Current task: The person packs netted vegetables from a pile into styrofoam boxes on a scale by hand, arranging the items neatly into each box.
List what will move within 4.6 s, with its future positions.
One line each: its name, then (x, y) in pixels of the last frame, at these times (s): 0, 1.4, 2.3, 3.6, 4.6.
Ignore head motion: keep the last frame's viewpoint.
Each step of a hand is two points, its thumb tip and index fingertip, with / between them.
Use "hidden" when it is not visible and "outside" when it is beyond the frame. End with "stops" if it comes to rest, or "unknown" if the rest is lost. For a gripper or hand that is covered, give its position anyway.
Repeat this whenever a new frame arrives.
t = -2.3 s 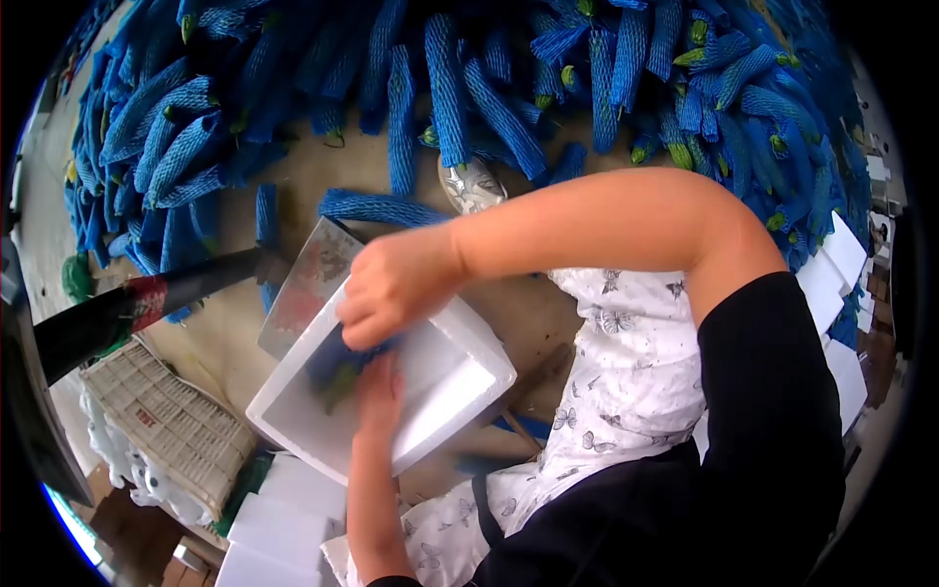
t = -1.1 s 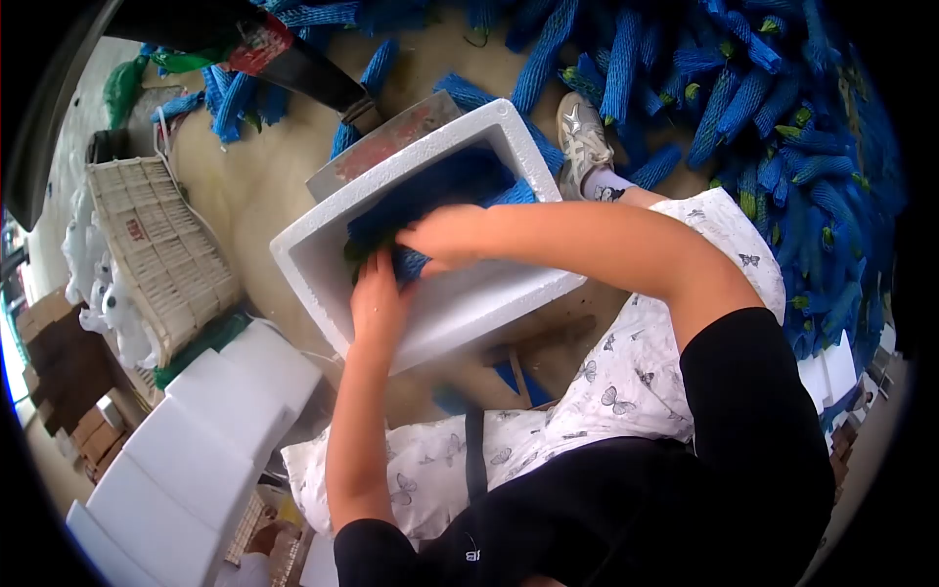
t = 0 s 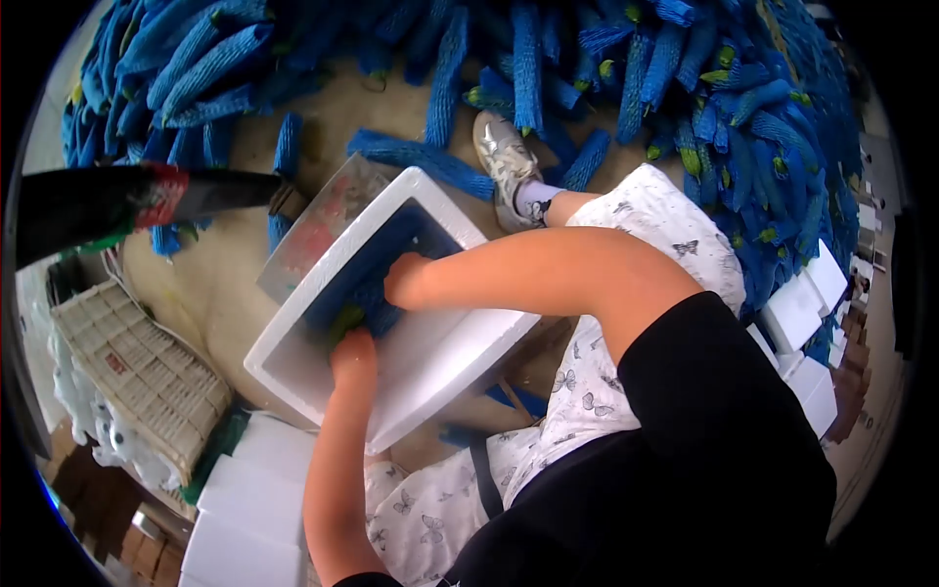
white styrofoam box: (389, 308) (395, 298) (371, 319) (397, 289) (383, 291)
gourd in blue foam net: hidden (666, 262) (417, 367) (392, 283) (396, 276)
gourd in blue foam net: hidden hidden hidden (488, 102) (406, 70)
left hand: (369, 341)/(362, 336) (414, 318)/(407, 280) (341, 320)/(334, 277) (376, 320)/(373, 277) (380, 320)/(381, 273)
right hand: (415, 303)/(413, 302) (653, 277)/(652, 279) (416, 380)/(397, 383) (525, 119)/(529, 92) (405, 94)/(430, 80)

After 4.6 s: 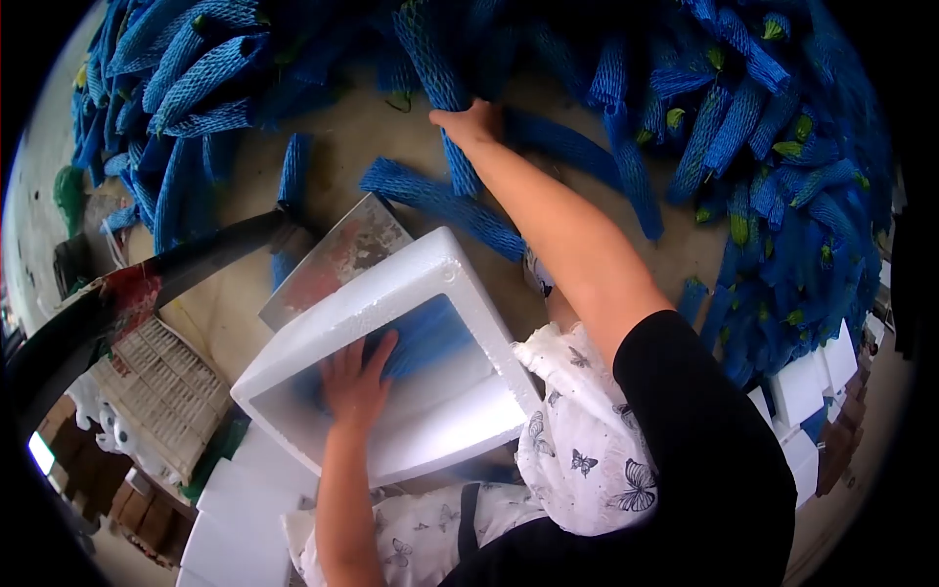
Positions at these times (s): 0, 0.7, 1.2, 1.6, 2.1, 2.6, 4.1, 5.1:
white styrofoam box: (389, 360) (373, 402) (373, 402) (373, 402) (373, 402) (373, 402) (396, 361) (377, 364)
gourd in blue foam net: (403, 349) (371, 407) (371, 407) hidden hidden hidden hidden hidden
gourd in blue foam net: (440, 88) (395, 457) (428, 398) (411, 422) (383, 388) (406, 380) hidden hidden
gourd in blue foam net: hidden (433, 465) (362, 504) (415, 430) (395, 471) (425, 484) (417, 414) (412, 407)
left hand: (384, 378)/(388, 339) (316, 459)/(305, 431) (404, 424)/(415, 389) (441, 433)/(429, 393) (398, 416)/(393, 389) (369, 413)/(373, 385) (465, 405)/(466, 382) (466, 400)/(482, 366)
right hand: (436, 120)/(469, 103) (444, 471)/(424, 434) (430, 502)/(412, 423) (432, 421)/(433, 370) (432, 460)/(416, 402) (443, 453)/(402, 442) (562, 86)/(570, 46) (469, 17)/(528, 28)

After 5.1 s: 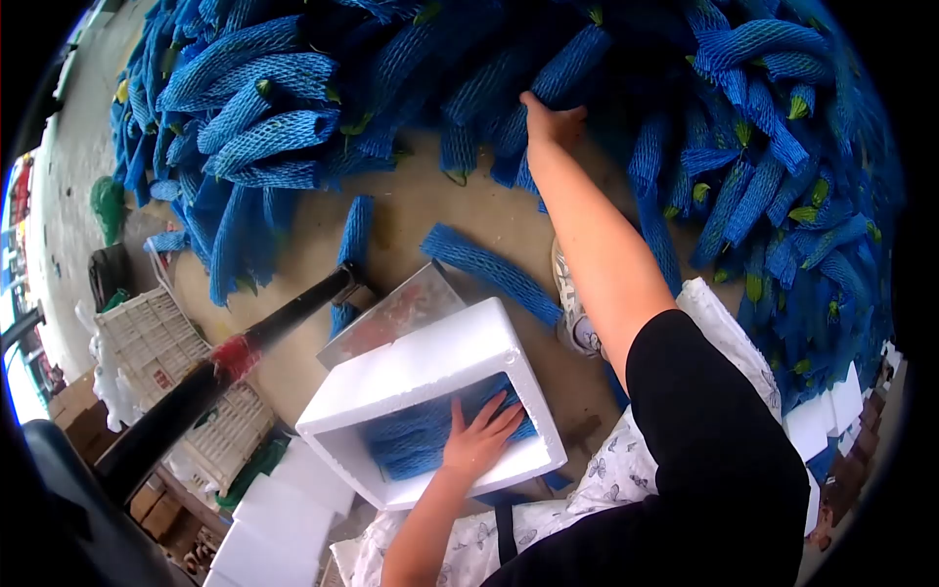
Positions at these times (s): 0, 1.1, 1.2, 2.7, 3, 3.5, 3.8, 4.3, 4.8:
white styrofoam box: (430, 408) (422, 459) (422, 459) (432, 418) stops
gourd in blue foam net: (462, 448) (435, 541) (435, 541) (435, 541) (470, 491) (470, 468) (467, 469) (472, 462) (468, 443)
gourd in blue foam net: (555, 85) (423, 448) (431, 446) (461, 426) (470, 434) (463, 437) (465, 439) (460, 436) (450, 446)
gourd in blue foam net: hidden hidden hidden hidden hidden (509, 112) (506, 138) (473, 206) (441, 475)
gourd in blue foam net: hidden hidden hidden hidden hidden hidden (430, 81) (587, 227) (441, 404)
left hand: (503, 440)/(519, 413) (428, 478)/(404, 469) (432, 471)/(408, 461) (340, 444)/(293, 434) (460, 469)/(436, 449) (448, 464)/(432, 445) (448, 465)/(431, 445) (445, 463)/(430, 447) (430, 469)/(414, 444)
right hand: (523, 97)/(575, 107) (454, 458)/(434, 430) (458, 457)/(440, 429) (400, 480)/(381, 457) (483, 401)/(475, 389) (478, 125)/(505, 111) (415, 128)/(453, 107) (547, 337)/(534, 306) (469, 491)/(428, 445)

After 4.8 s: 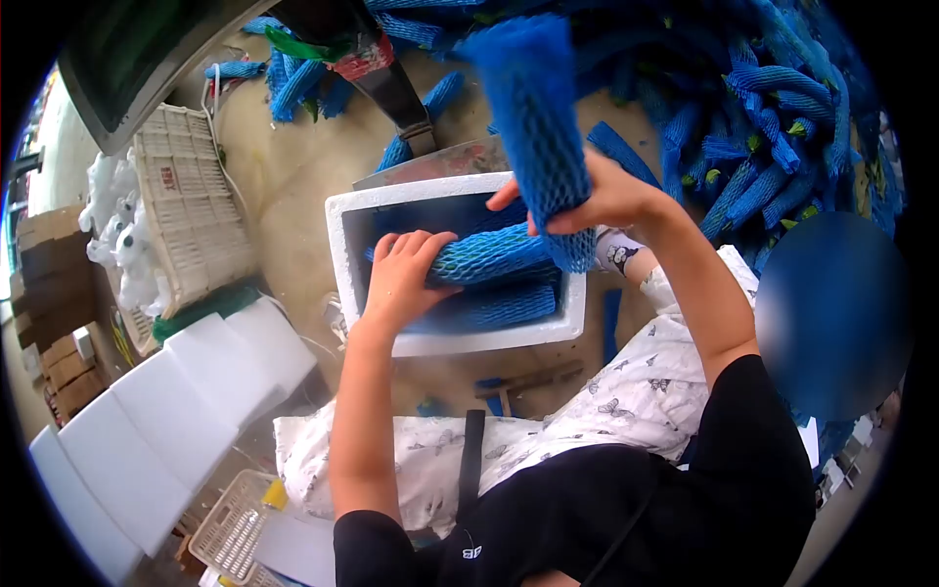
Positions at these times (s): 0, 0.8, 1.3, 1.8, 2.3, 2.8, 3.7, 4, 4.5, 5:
gourd in blue foam net: (484, 255) (456, 251) (424, 254) (423, 257) (448, 249) (457, 253) (494, 252) (470, 251) (461, 248) (449, 259)
gourd in blue foam net: (540, 132) (465, 218) (457, 215) (457, 215) (457, 215) (457, 215) (457, 215) (457, 215) (463, 211) (424, 222)
left hand: (449, 287)/(450, 241) (448, 266)/(412, 226) (344, 333)/(316, 312) (373, 310)/(352, 286) (429, 256)/(419, 235) (456, 280)/(437, 243) (430, 233)/(412, 211) (423, 246)/(408, 226) (431, 227)/(426, 218) (418, 243)/(396, 223)
right hand: (534, 234)/(504, 184) (467, 222)/(438, 211) (516, 375)/(506, 371) (491, 301)/(467, 282) (460, 267)/(433, 235) (499, 237)/(504, 201) (574, 272)/(552, 248) (507, 256)/(498, 238) (500, 256)/(499, 241) (474, 234)/(452, 217)

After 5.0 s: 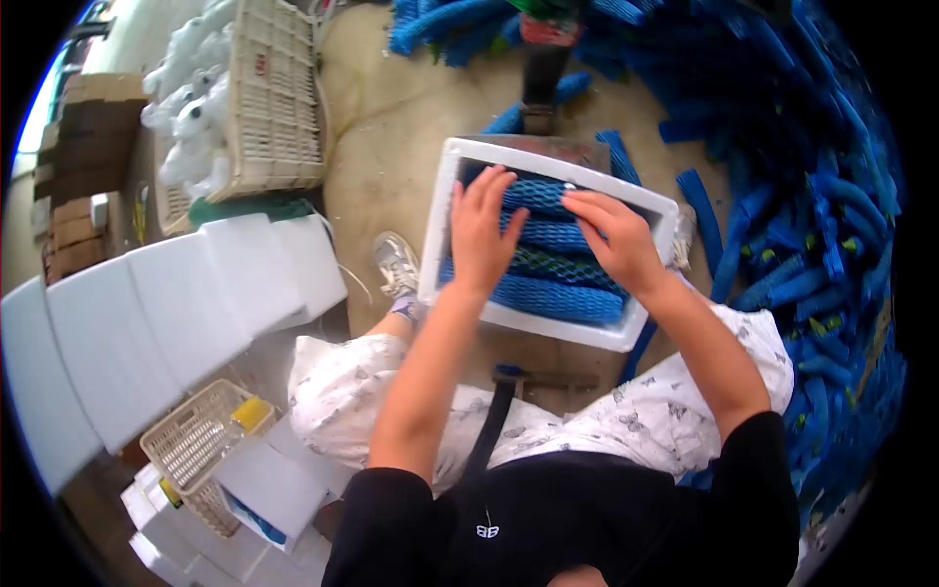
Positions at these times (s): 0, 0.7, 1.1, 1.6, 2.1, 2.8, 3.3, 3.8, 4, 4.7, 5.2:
white styrofoam box: (546, 245) (525, 276) outside (233, 555) (244, 581) (244, 581) (244, 581) hidden hidden hidden hidden
white styrofoam box: (47, 384) (47, 384) (47, 384) (47, 384) (47, 384) hidden hidden (328, 396) (484, 320) (536, 279) (555, 284)
gourd in blue foam net: (546, 195) (510, 251) (510, 251) (510, 251) hidden hidden hidden hidden hidden hidden hidden
gourd in blue foam net: hidden hidden hidden hidden hidden hidden hidden hidden hidden (808, 279) (787, 288)
left hand: (523, 213)/(511, 187) (410, 299)/(385, 271) outside (231, 566)/(217, 567) unknown
right hand: (580, 224)/(567, 201) (679, 283)/(687, 261) outside/(287, 579) (215, 572)/(214, 551) (360, 540)/(333, 540) (676, 431)/(692, 419) unknown

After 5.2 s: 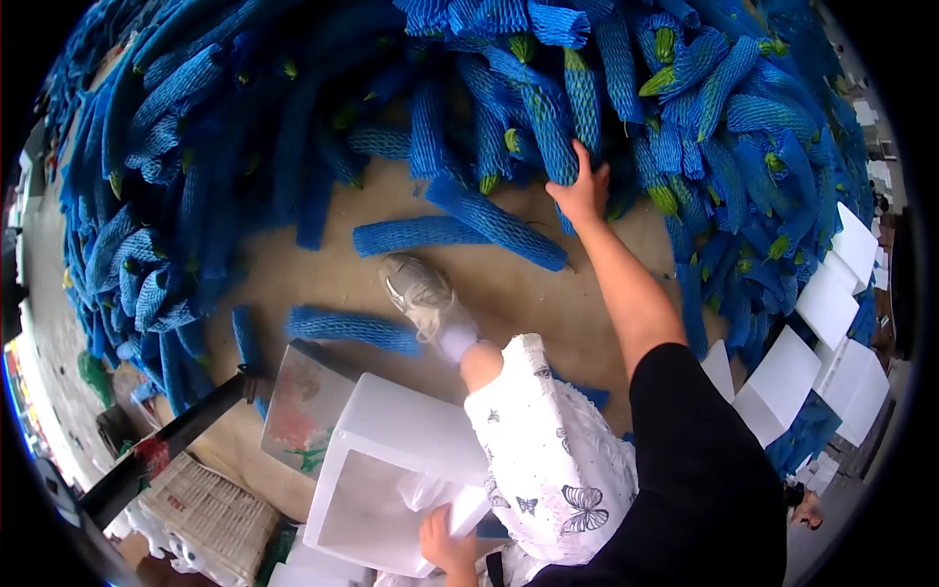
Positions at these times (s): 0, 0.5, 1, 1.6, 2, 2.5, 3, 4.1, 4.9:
white styrofoam box: (399, 477) (377, 548) (390, 509) (403, 486) (409, 463) (436, 457) (448, 465) (451, 467) (394, 509)
gourd in blue foam net: (582, 117) (321, 488) (356, 557) (352, 491) (355, 524) (376, 513) (383, 526) (373, 574) (702, 489)
gourd in blue foam net: (550, 135) (445, 518) (400, 559) (375, 545) (458, 465) (480, 470) (493, 489) (511, 477) (395, 490)
left hand: (468, 523)/(449, 509) (383, 573)/(330, 571) (353, 556)/(326, 551) (390, 501)/(357, 489) (410, 483)/(401, 471) (413, 483)/(404, 469) (445, 510)/(416, 476) (441, 503)/(405, 475) (430, 501)/(419, 481)
right hand: (555, 186)/(580, 145) (552, 507)/(441, 502) (432, 540)/(377, 546) (428, 554)/(370, 547) (392, 511)/(343, 509) (392, 505)/(346, 513) (398, 520)/(355, 526) (403, 563)/(361, 563) (681, 499)/(705, 489)

